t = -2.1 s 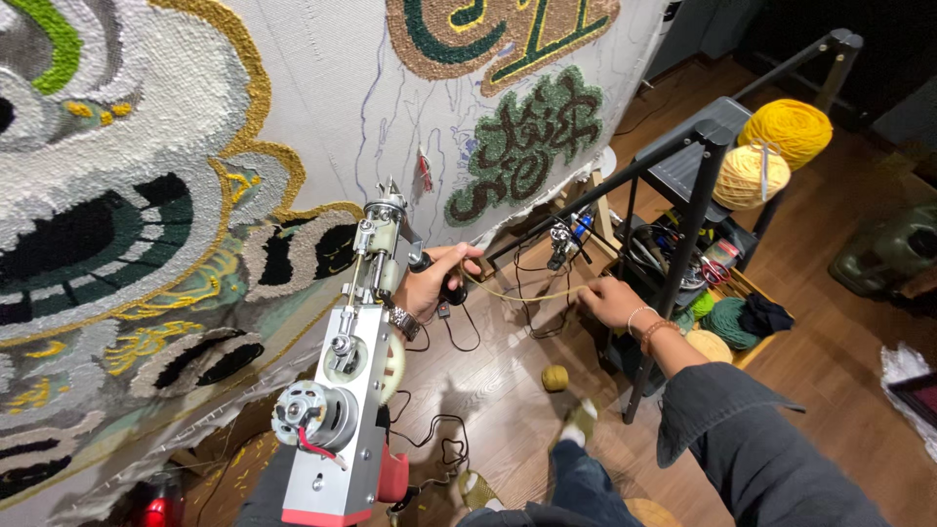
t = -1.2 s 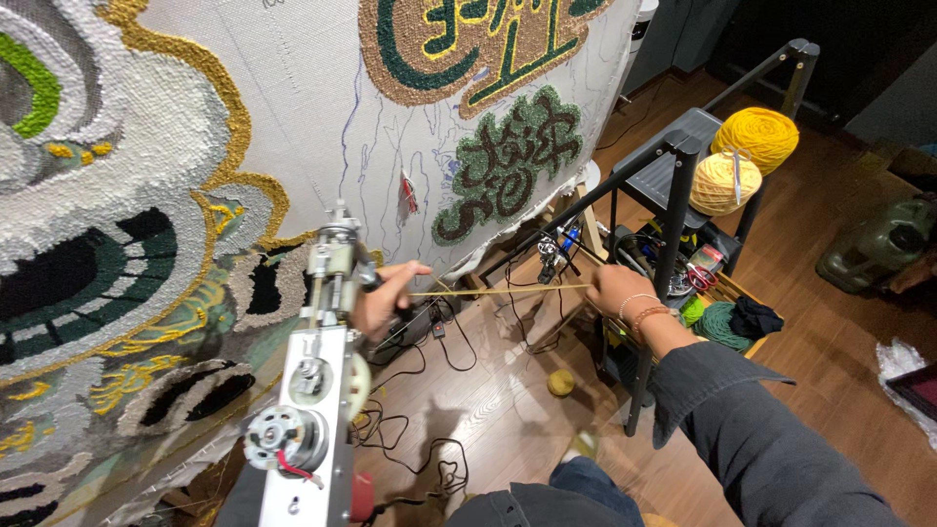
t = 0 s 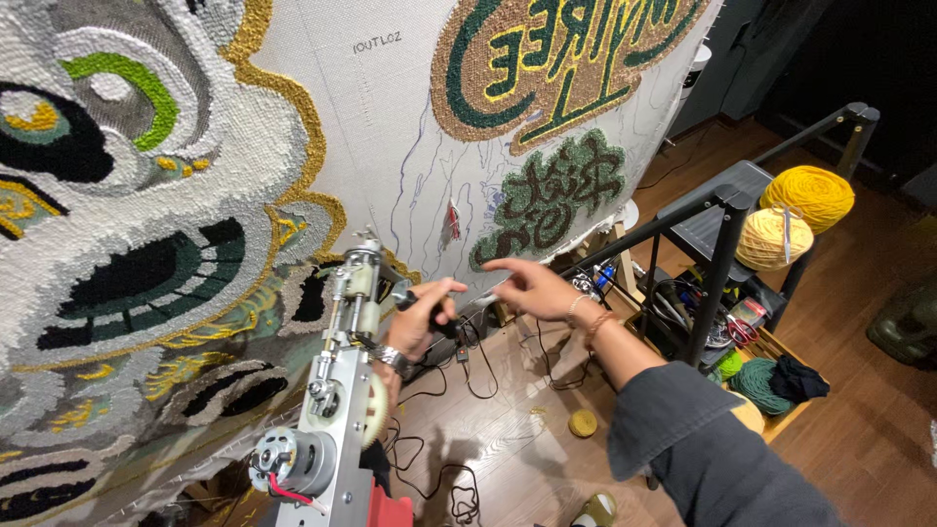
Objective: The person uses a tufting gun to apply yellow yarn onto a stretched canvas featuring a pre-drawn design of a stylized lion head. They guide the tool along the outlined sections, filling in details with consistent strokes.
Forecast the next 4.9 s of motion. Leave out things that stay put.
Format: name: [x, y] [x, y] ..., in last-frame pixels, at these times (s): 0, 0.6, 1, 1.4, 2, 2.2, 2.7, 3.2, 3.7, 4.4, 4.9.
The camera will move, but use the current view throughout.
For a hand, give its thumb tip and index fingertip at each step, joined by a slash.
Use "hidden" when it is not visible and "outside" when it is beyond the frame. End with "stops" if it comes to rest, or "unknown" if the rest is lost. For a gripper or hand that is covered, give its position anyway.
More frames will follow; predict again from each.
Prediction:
silver tufting gun with red handle: [334, 403] [413, 375] [494, 346] [505, 320] [466, 340] [466, 343] [465, 348] [467, 347] [469, 349] [458, 351] [437, 344]
strand of yellow yarn: [480, 300] [499, 253] [516, 227] [520, 224] [483, 247] [476, 255] [472, 274] [470, 267] [469, 261] [467, 269] [444, 267]
left hand: [447, 286]/[462, 292] [472, 277]/[480, 288] [441, 292]/[427, 292] [452, 257]/[431, 271] [424, 276]/[405, 290] [424, 276]/[406, 293] [424, 280]/[407, 295] [425, 277]/[410, 296] [428, 282]/[417, 293] [441, 286]/[436, 273] [422, 281]/[420, 263]
right hand: [500, 293]/[489, 274] [526, 207]/[512, 207] [526, 213]/[518, 211] [537, 216]/[534, 214] [496, 245]/[488, 241] [488, 253]/[483, 250] [483, 267]/[478, 263] [484, 259]/[476, 254] [473, 257]/[469, 253] [452, 250]/[445, 251] [437, 169]/[446, 166]

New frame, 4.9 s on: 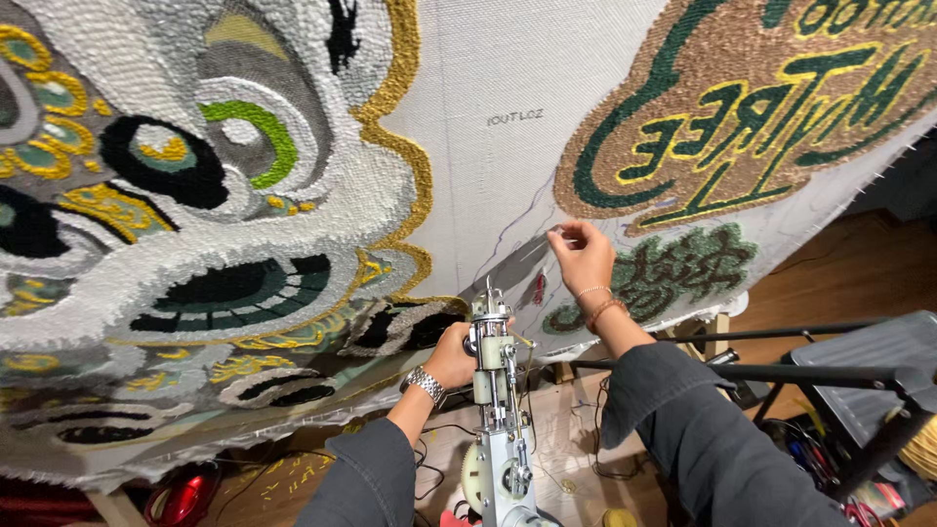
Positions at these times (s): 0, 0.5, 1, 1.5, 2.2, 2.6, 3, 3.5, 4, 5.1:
wire needle threader with red tag: [539, 285] [492, 289] [492, 300] [488, 300] [484, 304] [482, 302] [496, 305] [479, 302] [476, 298] [464, 310]
left hand: [502, 356]/[504, 333] [484, 355]/[481, 344] [497, 371]/[487, 350] [499, 374]/[489, 350] [502, 375]/[498, 350] [499, 376]/[495, 356] [499, 379]/[500, 350] [495, 375]/[490, 354] [497, 375]/[488, 347] [501, 377]/[495, 351]
right hand: [551, 234]/[561, 232] [489, 289]/[484, 285] [494, 306]/[480, 296] [494, 310]/[475, 304] [502, 303]/[485, 286] [497, 325]/[493, 315] [531, 301]/[524, 290] [561, 343]/[554, 331] [549, 356]/[545, 345] [510, 317]/[504, 312]

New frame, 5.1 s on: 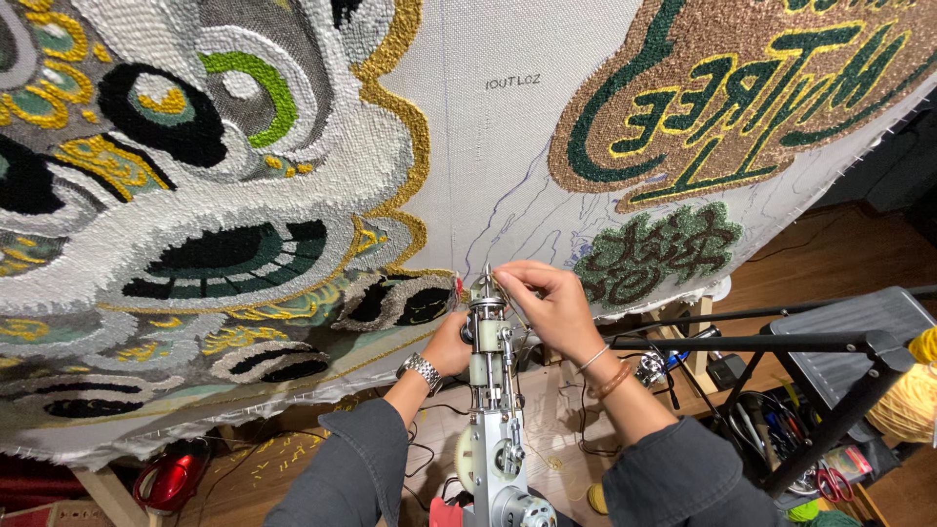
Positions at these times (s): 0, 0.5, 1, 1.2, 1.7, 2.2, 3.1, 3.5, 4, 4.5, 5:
silver tufting gun with red handle: [496, 414] [505, 417] [506, 417] [508, 416] [490, 414] [501, 411] [462, 404] [439, 395] [449, 352] [475, 319] [473, 318]
strand of yellow yarn: [511, 305] [524, 306] [528, 307] [530, 306] [535, 281] [522, 306] [463, 294] [431, 292] [401, 248] [501, 231] [553, 231]
wire needle threader with red tag: [458, 284] [496, 278] [544, 287] [561, 290] [599, 298] [548, 331] [571, 296] [509, 248] stops
left hand: [494, 347]/[488, 323] [508, 345]/[501, 331] [510, 346]/[502, 329] [511, 347]/[504, 332] [493, 343]/[490, 319] [514, 340]/[513, 308] [458, 336]/[448, 311] [413, 332]/[392, 286] [395, 298]/[367, 270] [366, 286]/[338, 273] [359, 293]/[339, 278]
right hand: [504, 280]/[498, 276] [510, 271]/[494, 275] [520, 282]/[508, 277] [521, 280]/[510, 276] [597, 302]/[594, 296] [545, 316]/[538, 318] [598, 215]/[601, 213] [526, 196]/[531, 195] [432, 267]/[416, 279] [627, 245]/[612, 254] [709, 247]/[698, 258]

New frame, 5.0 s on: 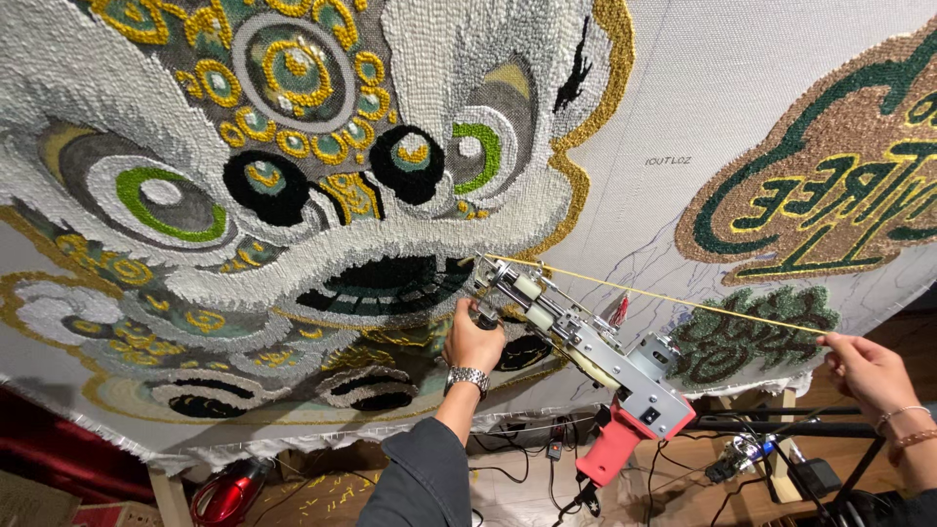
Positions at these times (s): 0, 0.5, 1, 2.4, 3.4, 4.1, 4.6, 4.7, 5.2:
silver tufting gun with red handle: [600, 363] [596, 358] [612, 322] [613, 455] [616, 471] [606, 463] [604, 453] [619, 445] [657, 444]
strand of yellow yarn: [659, 296] [654, 323] [486, 270] [618, 331] [640, 351] [627, 346] [619, 338] [617, 327] [617, 307]
left hand: [497, 324]/[479, 309] [490, 327]/[470, 312] [515, 324]/[508, 319] [613, 394]/[619, 387] [649, 408]/[647, 384] [635, 406]/[635, 405] [612, 396]/[609, 387] [602, 388]/[598, 377] [601, 368]/[590, 378]
right hand: [828, 333]/[814, 341] [821, 338]/[806, 341] [715, 375]/[685, 360] [633, 309]/[607, 315] [627, 321]/[608, 329] [619, 319]/[606, 330] [640, 322]/[610, 328] [654, 330]/[621, 336] [647, 351]/[636, 353]

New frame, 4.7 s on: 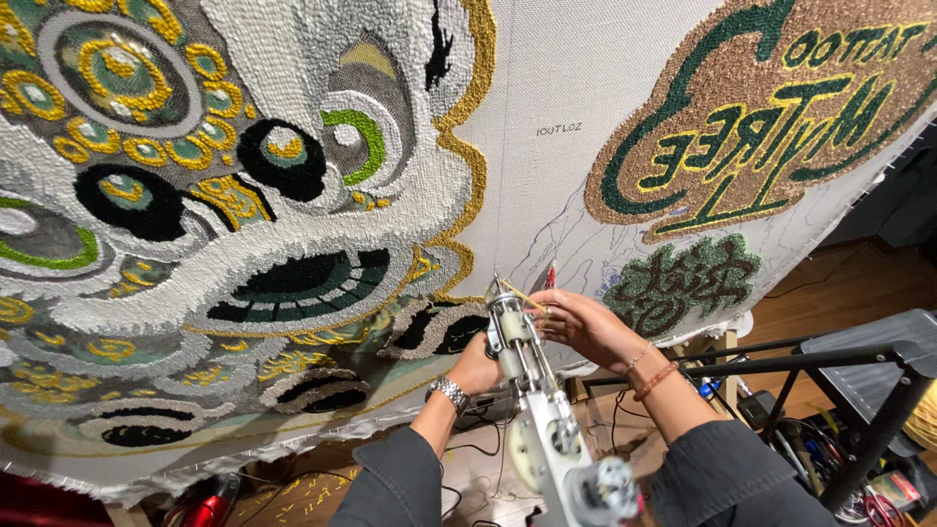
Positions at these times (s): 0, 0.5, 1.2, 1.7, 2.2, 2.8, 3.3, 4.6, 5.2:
silver tufting gun with red handle: [546, 410] [582, 403] [587, 374] [539, 292] [527, 299] [520, 310] [487, 323] [450, 383] [448, 381]
strand of yellow yarn: [523, 296] [523, 276] [497, 262] [408, 258] [386, 281] [380, 262] [362, 244] [289, 307] [282, 312]
left hand: [525, 358]/[522, 348] [523, 339]/[515, 350] [505, 328]/[507, 336] [444, 305]/[444, 334] [429, 326]/[436, 348] [419, 327]/[412, 327] [382, 345]/[357, 323] [352, 415]/[346, 381] [353, 412]/[349, 402]
right hand: [556, 294]/[529, 304] [555, 315]/[547, 319] [591, 316]/[565, 319] [632, 329]/[597, 333] [614, 313]/[595, 339] [596, 342]/[576, 363] [564, 374]/[551, 375] [541, 444]/[521, 453] [542, 437]/[522, 448]

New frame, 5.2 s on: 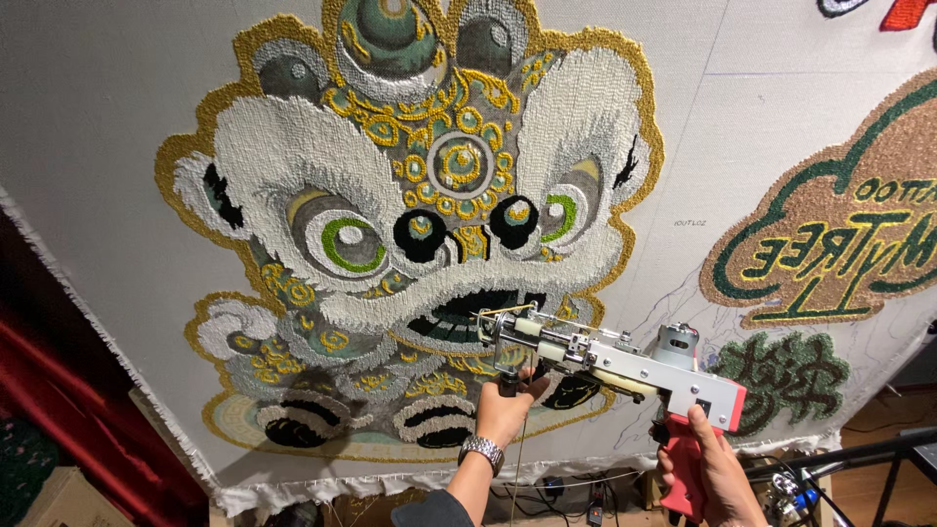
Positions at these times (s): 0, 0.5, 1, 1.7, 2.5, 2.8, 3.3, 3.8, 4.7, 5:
silver tufting gun with red handle: [618, 367] [611, 360] [555, 365] [512, 353] [509, 359] [507, 354] [505, 351] [488, 359] [465, 403] [466, 414]
strand of yellow yarn: [507, 309] [497, 307] [447, 329] [421, 317] [421, 310] [421, 305] [425, 303] [404, 318] [388, 364] [394, 369]
left hand: [545, 383]/[535, 380] [538, 381]/[532, 373] [485, 401]/[478, 399] [444, 378]/[440, 394] [436, 377]/[435, 370] [437, 371]/[434, 364] [439, 369]/[434, 371] [416, 378]/[413, 388] [396, 416]/[390, 435] [398, 425]/[393, 439]
right hand: [694, 406]/[671, 424] [689, 395]/[663, 415] [631, 389]/[607, 411] [576, 377]/[553, 403] [566, 391]/[536, 408] [550, 393]/[528, 413] [538, 388]/[518, 406] [524, 394]/[506, 414] [501, 436]/[499, 444] [500, 444]/[496, 446]

